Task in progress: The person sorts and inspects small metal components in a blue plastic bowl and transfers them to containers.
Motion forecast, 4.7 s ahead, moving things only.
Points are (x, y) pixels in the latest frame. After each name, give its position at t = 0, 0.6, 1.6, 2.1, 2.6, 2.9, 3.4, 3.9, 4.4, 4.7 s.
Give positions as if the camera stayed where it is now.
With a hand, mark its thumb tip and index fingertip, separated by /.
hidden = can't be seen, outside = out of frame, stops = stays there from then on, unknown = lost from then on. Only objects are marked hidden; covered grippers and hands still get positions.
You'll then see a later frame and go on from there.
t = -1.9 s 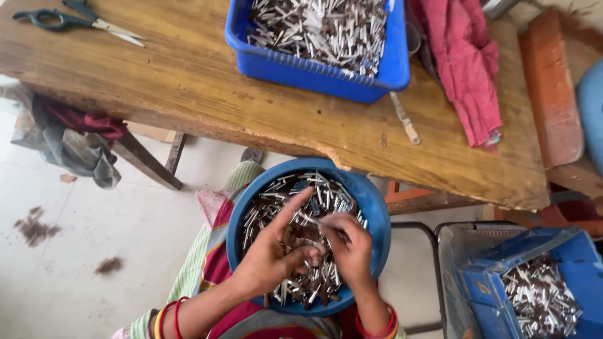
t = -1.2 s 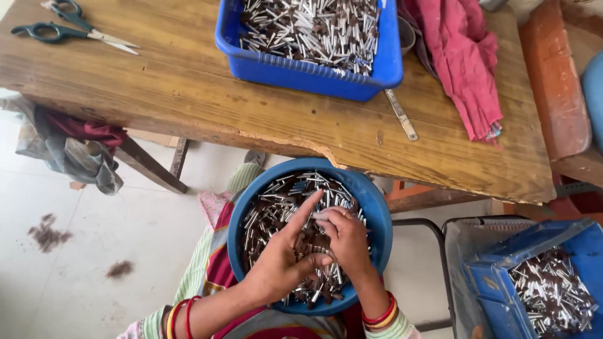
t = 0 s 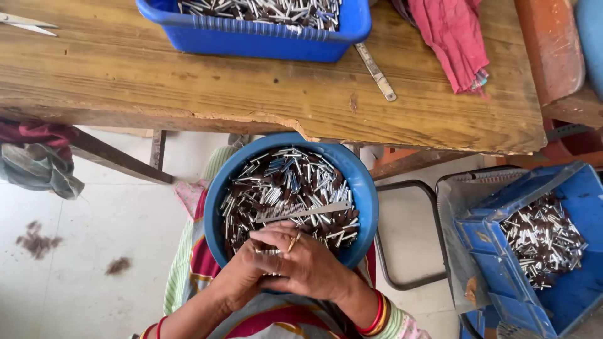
flat metal comb: (301, 212) (301, 212) (300, 199) (299, 201) (304, 199) (310, 195) (308, 195) (304, 206) stops
bundle of metal brush tips: (271, 259) (270, 265) (279, 230) (277, 228) (279, 221) (283, 228) (283, 223) (280, 226) (285, 244) (270, 269)
left hand: (284, 258)/(289, 230) (287, 256)/(295, 226) (290, 242)/(265, 171) (292, 235)/(262, 166) (293, 232)/(268, 163) (298, 237)/(280, 166) (299, 236)/(271, 161) (294, 237)/(272, 165) (285, 230)/(293, 220) (285, 255)/(291, 234)
right hand: (263, 283)/(246, 246) (259, 290)/(240, 250) (307, 206)/(299, 203) (307, 204)/(297, 201) (310, 202)/(300, 198) (308, 202)/(304, 199) (310, 201)/(303, 199) (312, 204)/(301, 202) (275, 274)/(272, 219) (262, 286)/(244, 247)

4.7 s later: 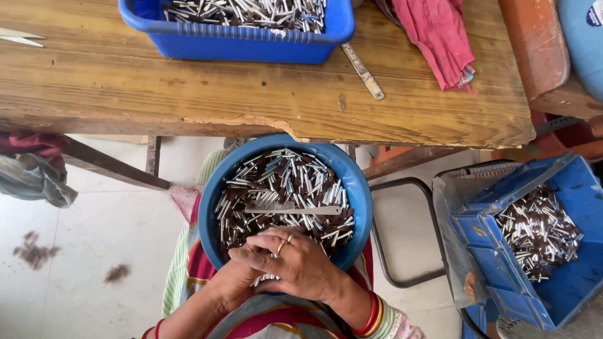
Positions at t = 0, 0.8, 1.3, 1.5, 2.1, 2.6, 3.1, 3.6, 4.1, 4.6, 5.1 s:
flat metal comb: (293, 210) (291, 210) (293, 203) (291, 209) (297, 196) (294, 201) (295, 211) (295, 222) (320, 200) (341, 181) (299, 164)
bundle of metal brush tips: (267, 273) (267, 234) (269, 232) (270, 229) (271, 230) (273, 226) (270, 225) (261, 221) (488, 268) hidden hidden
left hand: (281, 258)/(287, 237) (286, 249)/(270, 181) (287, 244)/(260, 173) (283, 239)/(257, 172) (285, 240)/(272, 176) (288, 239)/(258, 168) (285, 236)/(256, 169) (281, 237)/(252, 164) (520, 265)/(501, 238) (363, 215)/(368, 193) (277, 182)/(278, 173)
right hand: (259, 290)/(238, 252) (292, 215)/(286, 207) (298, 209)/(290, 207) (299, 211)/(292, 207) (301, 205)/(293, 201) (302, 206)/(293, 202) (299, 208)/(293, 205) (301, 210)/(297, 209) (481, 247)/(487, 237) (369, 197)/(371, 183) (309, 177)/(307, 163)

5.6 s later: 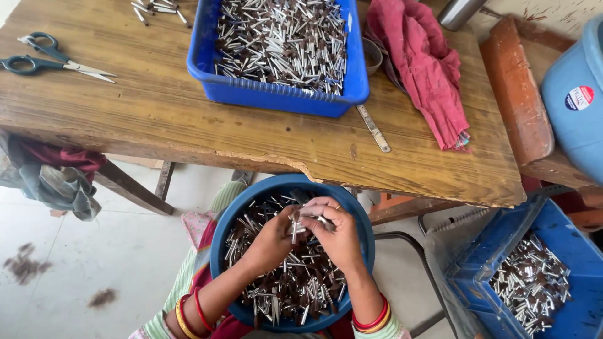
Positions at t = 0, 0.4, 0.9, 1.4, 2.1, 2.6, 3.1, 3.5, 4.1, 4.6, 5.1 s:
flat metal comb: (306, 202) (339, 238) (310, 211) (311, 209) (334, 233) (306, 212) hidden hidden hidden (339, 233) hidden
bundle of metal brush tips: (296, 227) (293, 227) (290, 235) (287, 242) (288, 243) (284, 238) (292, 236) (288, 238) (291, 243) (291, 247) (314, 248)
left hand: (302, 232)/(303, 218) (302, 225)/(307, 216) (269, 229)/(270, 224) (296, 224)/(302, 214) (297, 243)/(302, 221) (294, 224)/(300, 223) (297, 247)/(285, 197) (299, 239)/(300, 215) (305, 241)/(296, 207) (300, 234)/(301, 214) (307, 266)/(317, 215)
right hand: (299, 226)/(299, 215) (278, 263)/(284, 213) (310, 214)/(308, 197) (307, 223)/(307, 211) (278, 269)/(284, 209) (309, 227)/(305, 217) (279, 256)/(280, 215) (293, 251)/(292, 212) (298, 235)/(302, 207) (288, 258)/(295, 219) (293, 256)/(311, 248)

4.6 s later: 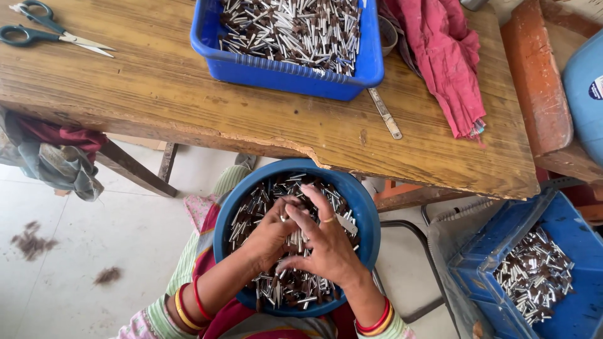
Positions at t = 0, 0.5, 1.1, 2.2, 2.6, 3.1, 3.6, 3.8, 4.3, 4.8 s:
flat metal comb: (343, 222) hidden hidden (313, 215) (323, 205) (325, 224) (308, 200) (306, 196) (301, 237) (307, 233)
bundle of metal brush tips: (293, 235) (316, 237) (329, 211) (272, 227) (279, 235) (282, 268) (269, 240) (268, 235) (268, 229) (275, 224)
left hand: (302, 221)/(304, 202) (309, 254)/(321, 204) (295, 249)/(316, 222) (273, 208)/(277, 199) (280, 234)/(293, 220) (292, 263)/(300, 232) (275, 230)/(276, 212) (275, 222)/(280, 197) (281, 246)/(268, 179) (290, 246)/(273, 171)
right hand: (290, 247)/(297, 207) (295, 245)/(314, 237) (351, 187)/(339, 201) (307, 214)/(308, 202) (318, 216)/(319, 191) (266, 286)/(264, 236) (304, 222)/(303, 201) (313, 213)/(310, 200) (308, 222)/(301, 217) (308, 227)/(304, 221)

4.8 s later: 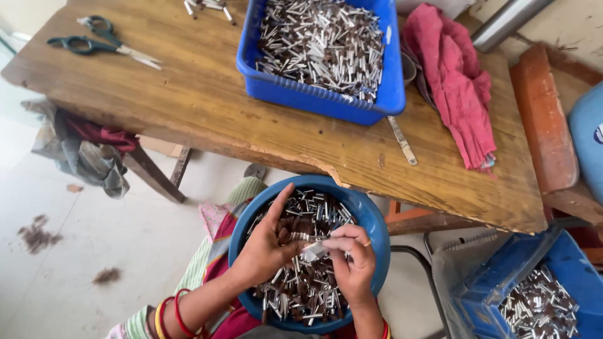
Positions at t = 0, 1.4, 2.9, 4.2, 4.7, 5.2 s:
flat metal comb: (325, 247) (321, 241) (330, 230) (343, 240) (343, 240) (315, 239)
bundle of metal brush tips: (298, 234) (302, 239) (305, 234) hidden hidden (283, 259)
right hand: (326, 241)/(323, 235) (329, 233)/(322, 228) (332, 234)/(328, 227) (553, 283)/(572, 283) (285, 291)/(298, 243) (314, 247)/(314, 231)

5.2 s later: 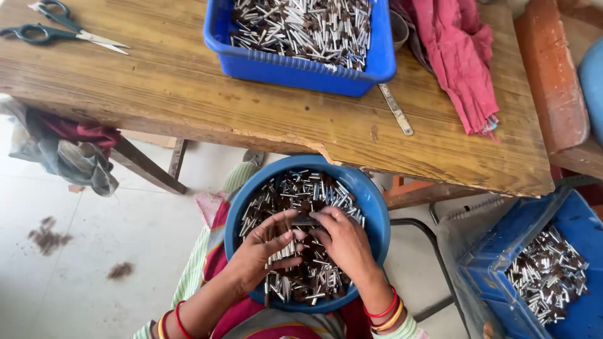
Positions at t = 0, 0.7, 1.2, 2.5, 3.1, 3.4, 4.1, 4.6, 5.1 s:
flat metal comb: (311, 221) (310, 235) (318, 225) (319, 218) (315, 218) (313, 218) (306, 213) (313, 214) (317, 209)
bundle of metal brush tips: (281, 244) (289, 229) (289, 219) (291, 222) (291, 228) (303, 244) (276, 238) (298, 238) (309, 234)
left hand: (292, 238)/(296, 219) (307, 245)/(295, 184) (308, 238)/(292, 170) (314, 240)/(301, 176) (312, 237)/(311, 216) (306, 236)/(313, 223) (282, 225)/(283, 213) (306, 246)/(295, 187) (316, 244)/(301, 176)
right hand: (311, 229)/(309, 214) (322, 222)/(317, 216) (321, 216)/(318, 211) (324, 215)/(321, 212) (304, 235)/(297, 214) (315, 263)/(306, 219) (311, 219)/(306, 205) (320, 221)/(315, 216) (315, 220)/(312, 209)

